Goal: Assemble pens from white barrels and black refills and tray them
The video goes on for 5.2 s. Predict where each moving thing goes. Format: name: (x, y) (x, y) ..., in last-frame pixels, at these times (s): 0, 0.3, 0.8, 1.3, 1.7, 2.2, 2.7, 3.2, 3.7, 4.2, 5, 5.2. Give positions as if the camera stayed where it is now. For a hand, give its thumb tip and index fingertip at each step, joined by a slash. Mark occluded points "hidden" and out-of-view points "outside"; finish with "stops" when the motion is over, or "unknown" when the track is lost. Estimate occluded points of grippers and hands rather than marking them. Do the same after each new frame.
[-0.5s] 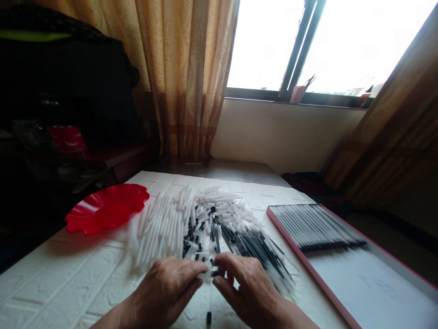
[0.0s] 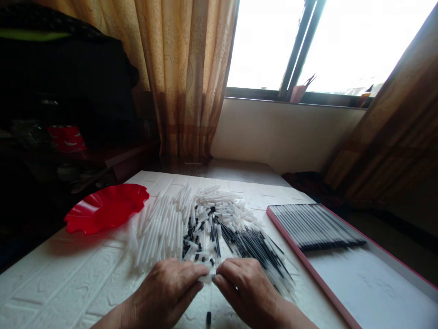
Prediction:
white pen barrel: (206, 277) (206, 273) (207, 277) (207, 277) (204, 257) (189, 249) (188, 240) (199, 266) (201, 270) (203, 271) (197, 260) (197, 264)
small black end plug: hidden hidden hidden hidden hidden (212, 261) (212, 261) (212, 262) (223, 256) (215, 262) (214, 270) (215, 270)
left hand: (198, 282)/(210, 276) (199, 277)/(210, 272) (200, 282)/(211, 277) (201, 281)/(211, 277) (194, 262)/(199, 248) (184, 235)/(192, 243) (189, 241)/(192, 256) (206, 270)/(203, 284) (205, 276)/(209, 288) (205, 279)/(206, 292) (202, 265)/(199, 279) (202, 269)/(199, 283)
right hand: (216, 273)/(225, 292) (220, 275)/(216, 276) (217, 273)/(224, 290) (218, 275)/(223, 291) (224, 255)/(229, 277) (214, 273)/(214, 284) (225, 260)/(216, 260) (218, 266)/(212, 265) (223, 261)/(218, 257) (214, 269)/(211, 264) (219, 274)/(212, 276) (216, 281)/(208, 278)

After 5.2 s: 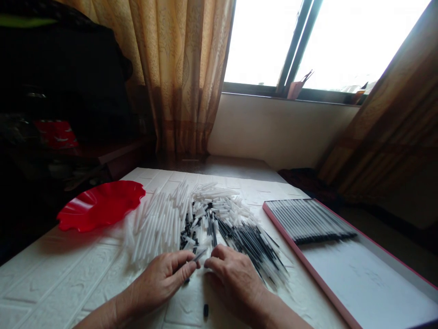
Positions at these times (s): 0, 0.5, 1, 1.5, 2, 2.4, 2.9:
white pen barrel: (194, 260) (197, 263) (201, 265) (203, 269) (201, 277) stops
translucent pen cap: hidden (218, 252) (215, 257) (211, 267) hidden hidden hidden
left hand: (199, 264)/(196, 277) (200, 268)/(200, 282) (198, 273)/(204, 281) (194, 277)/(194, 286) (189, 284)/(189, 292) stops
right hand: (213, 275)/(205, 272) (221, 254)/(217, 257) (220, 258)/(210, 257) (214, 272)/(203, 268) (214, 279)/(207, 284) stops

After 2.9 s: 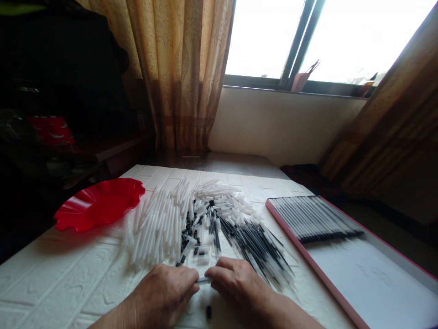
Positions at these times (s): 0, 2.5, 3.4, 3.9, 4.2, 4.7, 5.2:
white pen barrel: (203, 280) (330, 208) hidden hidden hidden hidden hidden
left hand: (191, 284)/(192, 295) (190, 251)/(186, 261) (174, 217)/(174, 213) (189, 241)/(198, 240) (178, 234)/(190, 232) (163, 224)/(172, 220) (164, 244)/(181, 241)
right hand: (215, 281)/(208, 287) (326, 209)/(327, 207) (222, 271)/(219, 273) (230, 265)/(228, 267) (227, 255)/(226, 263) (236, 254)/(230, 254) (241, 260)/(229, 250)

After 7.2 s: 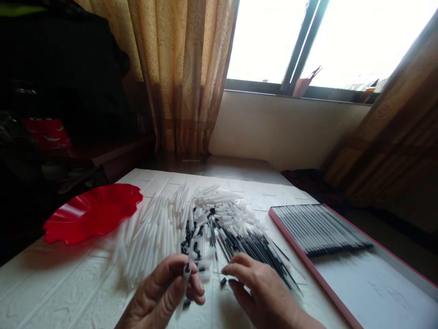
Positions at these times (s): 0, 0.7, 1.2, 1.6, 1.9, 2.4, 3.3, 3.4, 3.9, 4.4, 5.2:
white pen barrel: (185, 281) (202, 291) (206, 299) (206, 300) (206, 300) (206, 305) (205, 305) (206, 308) (206, 306) (206, 311) (200, 277)
small black end plug: (223, 281) (223, 279) (215, 293) (215, 294) (214, 295) (214, 301) (214, 301) (214, 301) (215, 302) (215, 300) (217, 296)
left hand: (182, 276)/(190, 269) (204, 294)/(212, 280) unknown
right hand: (237, 278)/(223, 278) (229, 284)/(222, 283) (222, 294)/(212, 294) (221, 296)/(209, 294) (220, 296)/(209, 295) (214, 301)/(213, 303) (214, 298)/(214, 304) (213, 299)/(217, 307) (222, 301)/(216, 306) (213, 300)/(227, 323) (218, 303)/(222, 324)

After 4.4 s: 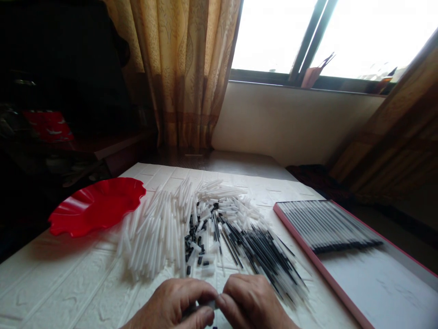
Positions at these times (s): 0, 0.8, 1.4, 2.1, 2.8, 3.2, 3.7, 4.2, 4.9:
white pen barrel: (211, 304) (205, 271) (212, 291) (208, 263) (207, 264) (211, 275) (212, 273) (213, 273) (219, 256)
small black end plug: (220, 294) (221, 289) (234, 292) hidden hidden hidden hidden hidden hidden
translucent pen cap: hidden hidden hidden hidden (240, 262) (235, 273) (230, 271) (231, 271) (240, 251)
left hand: (212, 310)/(222, 308) (192, 251)/(191, 255) (195, 287)/(195, 303) (195, 267)/(185, 290) (192, 266)/(183, 286) (194, 274)/(189, 294) (196, 273)/(191, 292) (196, 273)/(189, 294) (198, 262)/(196, 280)
right hand: (219, 295)/(232, 317) (222, 297)/(226, 317) (230, 274)/(223, 286) (231, 263)/(226, 264) (243, 270)/(235, 268) (237, 279)/(228, 275) (229, 272)/(226, 278) (234, 267)/(227, 277) (244, 251)/(228, 247)

